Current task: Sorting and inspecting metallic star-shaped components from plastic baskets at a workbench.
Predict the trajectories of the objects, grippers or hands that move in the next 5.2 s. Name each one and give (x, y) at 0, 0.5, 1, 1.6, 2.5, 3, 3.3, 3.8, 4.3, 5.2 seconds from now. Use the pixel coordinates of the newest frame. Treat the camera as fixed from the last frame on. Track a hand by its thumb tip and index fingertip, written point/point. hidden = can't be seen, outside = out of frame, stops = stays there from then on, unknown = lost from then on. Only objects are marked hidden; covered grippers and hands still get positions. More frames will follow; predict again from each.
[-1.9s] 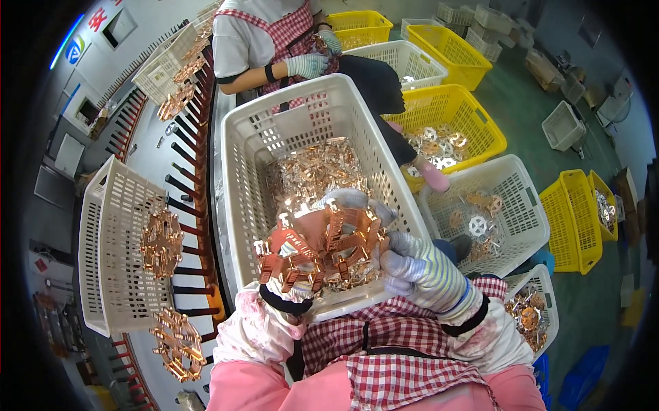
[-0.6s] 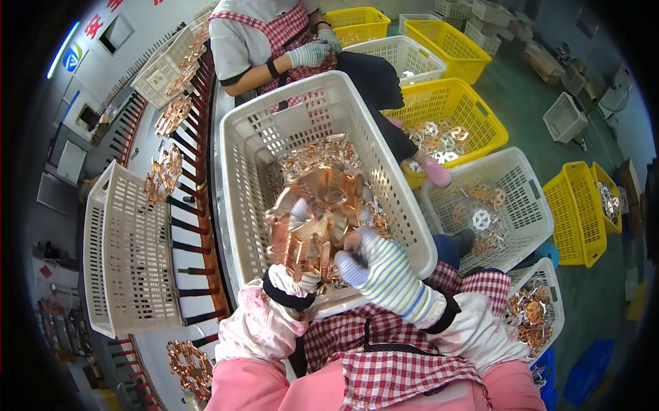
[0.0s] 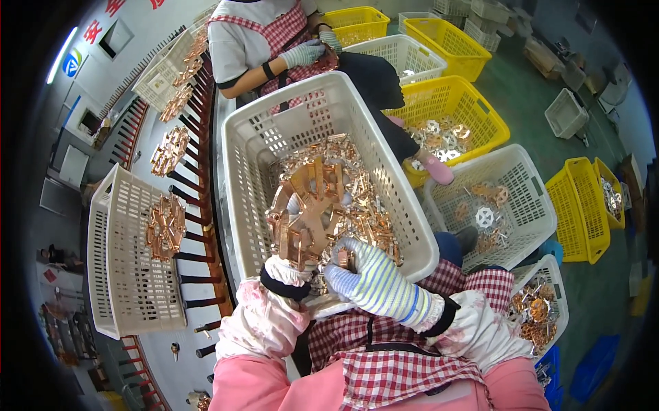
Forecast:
copper star-shaped component: (311, 214) (332, 221) (343, 219) (317, 224) (322, 216) (339, 221) (345, 215) (318, 210) (337, 227) (333, 217)
left hand: (286, 211)/(308, 188) (320, 194)/(333, 173) (335, 220)/(356, 185) (321, 197)/(345, 183) (318, 196)/(345, 177) (337, 200)/(358, 187) (341, 206)/(362, 191) (330, 194)/(343, 176) (338, 200)/(360, 197) (341, 217)/(354, 192)
right hand: (323, 271)/(324, 260) (311, 277)/(314, 250) (345, 258)/(347, 236) (340, 278)/(342, 263) (323, 279)/(335, 275) (357, 219)/(361, 192) (364, 216)/(365, 199) (365, 243)/(366, 237) (343, 236)/(348, 210) (356, 259)/(355, 247)

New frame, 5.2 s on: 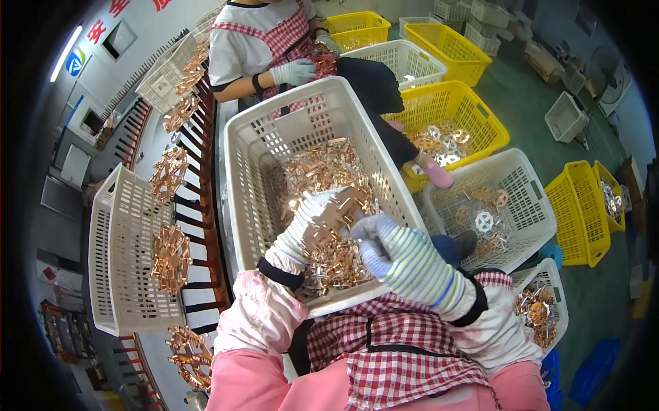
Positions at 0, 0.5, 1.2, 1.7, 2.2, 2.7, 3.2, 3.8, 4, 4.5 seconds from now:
copper star-shaped component: (335, 218) (337, 216) (480, 171) hidden hidden hidden hidden hidden hidden hidden
copper star-shaped component: (181, 113) (181, 113) (181, 113) (188, 145) (391, 207) (372, 224) (378, 228) (372, 225) (371, 226) (373, 233)
left hand: (342, 218)/(356, 194) (340, 209)/(363, 201) (186, 181)/(204, 174) (201, 171)/(215, 156) (378, 209)/(377, 199) (360, 204)/(364, 192) (363, 206)/(358, 198) (350, 192)/(354, 179) (349, 196)/(359, 185) (355, 207)/(350, 203)
right hand: (357, 257)/(355, 245) (341, 273)/(343, 268) (492, 185)/(472, 175) (455, 192)/(433, 186) (408, 210)/(384, 201) (383, 210)/(369, 196) (384, 215)/(371, 197) (378, 213)/(370, 202) (374, 215)/(366, 200) (376, 217)/(356, 208)

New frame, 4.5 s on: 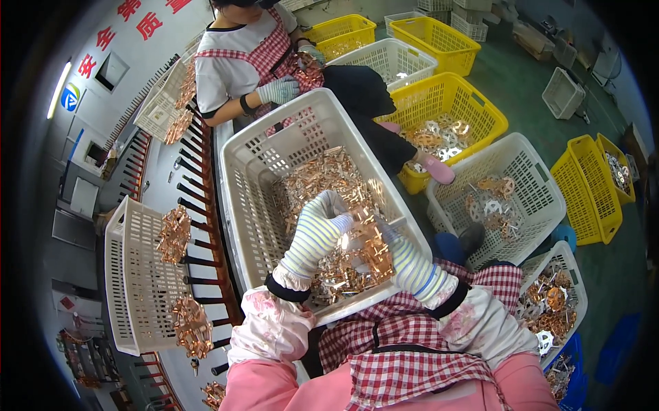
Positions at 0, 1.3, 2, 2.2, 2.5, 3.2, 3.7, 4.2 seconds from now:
copper star-shaped component: (366, 241) (375, 237) (365, 232) (364, 245) (374, 245) (367, 241) (376, 228) (381, 231)
left hand: (350, 216)/(344, 214) (352, 217)/(348, 206) (349, 212)/(340, 196) (347, 219)/(344, 207) (359, 226)/(349, 215) (355, 215)/(350, 200) (336, 207)/(328, 212) (335, 217)/(321, 226)
right hand: (370, 225)/(352, 217) (379, 230)/(360, 216) (374, 223)/(359, 223) (368, 223)/(355, 208) (379, 218)/(357, 213) (367, 225)/(355, 216) (387, 226)/(366, 220) (386, 224)/(360, 222)

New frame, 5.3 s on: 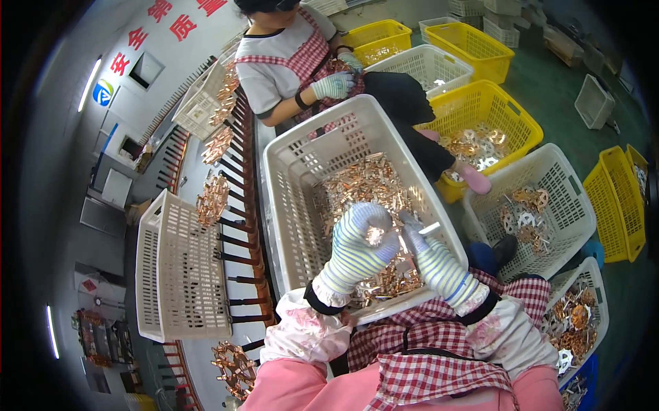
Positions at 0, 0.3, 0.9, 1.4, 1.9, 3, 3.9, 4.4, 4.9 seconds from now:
copper star-shaped component: (396, 241) (398, 244) (483, 206) hidden hidden hidden hidden hidden hidden
copper star-shaped component: (217, 145) (217, 145) (217, 145) (213, 228) (378, 160) (443, 244) (441, 249) (451, 252) (455, 253)
left hand: (390, 232)/(385, 226) (386, 238)/(377, 234) (367, 211)/(362, 208) (213, 232)/(218, 224) (325, 222)/(317, 204) (380, 225)/(378, 215) (368, 218)/(360, 218) (385, 238)/(381, 231) (393, 233)/(387, 228)
right hand: (409, 229)/(399, 217) (408, 226)/(395, 215) (493, 206)/(469, 197) (546, 189)/(526, 179) (417, 219)/(418, 183) (412, 274)/(411, 260) (402, 282)/(410, 278) (403, 275)/(410, 272) (404, 270)/(405, 266)

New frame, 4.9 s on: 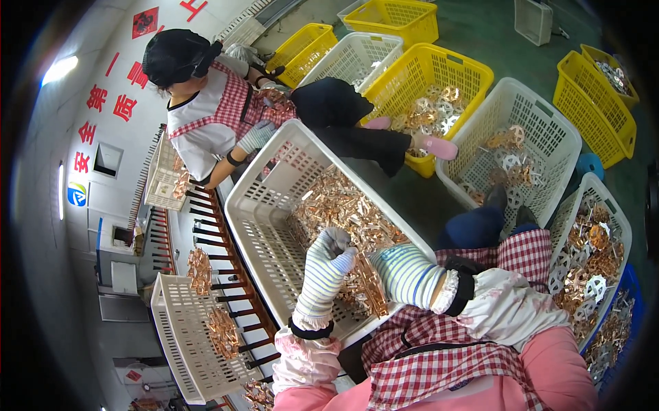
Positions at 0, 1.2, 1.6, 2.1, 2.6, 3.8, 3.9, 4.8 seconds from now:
copper star-shaped component: (366, 282) (367, 281) (368, 279) (369, 281) (435, 197) hidden hidden hidden
copper star-shaped component: hidden (181, 194) (181, 194) (181, 194) (181, 194) (184, 256) (298, 229) (368, 268)
left hand: (351, 248)/(344, 246) (351, 252)/(348, 248) (358, 253)/(351, 235) (361, 263)/(357, 249) (292, 230)/(293, 225) (208, 283)/(213, 258) (269, 262)/(288, 253) (336, 247)/(331, 247)
right hand: (381, 275)/(381, 270) (386, 284)/(392, 279) (383, 289)/(394, 283) (381, 284)/(391, 280) (432, 195)/(420, 196) (363, 266)/(360, 243) (365, 250)/(365, 222) (389, 279)/(390, 273)

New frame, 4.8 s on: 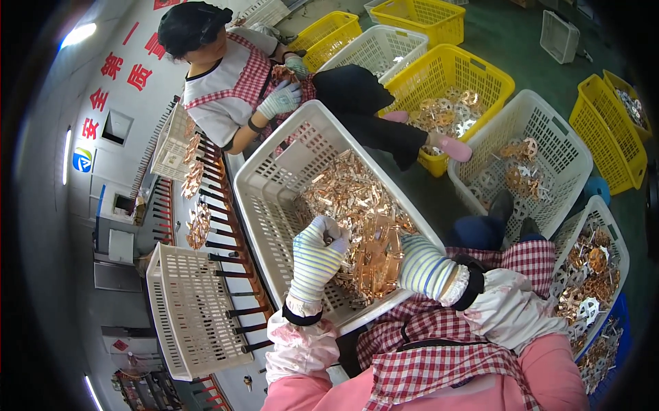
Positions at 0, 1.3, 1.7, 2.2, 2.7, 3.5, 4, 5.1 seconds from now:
copper star-shaped component: (375, 257) (374, 269) (370, 262) (381, 253) (382, 260) (376, 260) (381, 258) (381, 269)
left hand: (345, 233)/(341, 232) (363, 234)/(355, 229) (356, 232)/(351, 229) (354, 235)/(348, 226) (353, 243)/(352, 233) (345, 245)/(346, 230) (350, 235)/(344, 235) (384, 256)/(380, 240)
right hand: (392, 271)/(394, 265) (387, 266)/(383, 252) (388, 272)/(392, 265) (378, 267)/(368, 260) (389, 282)/(388, 262) (395, 264)/(396, 259) (396, 274)/(396, 267) (397, 270)/(403, 263)

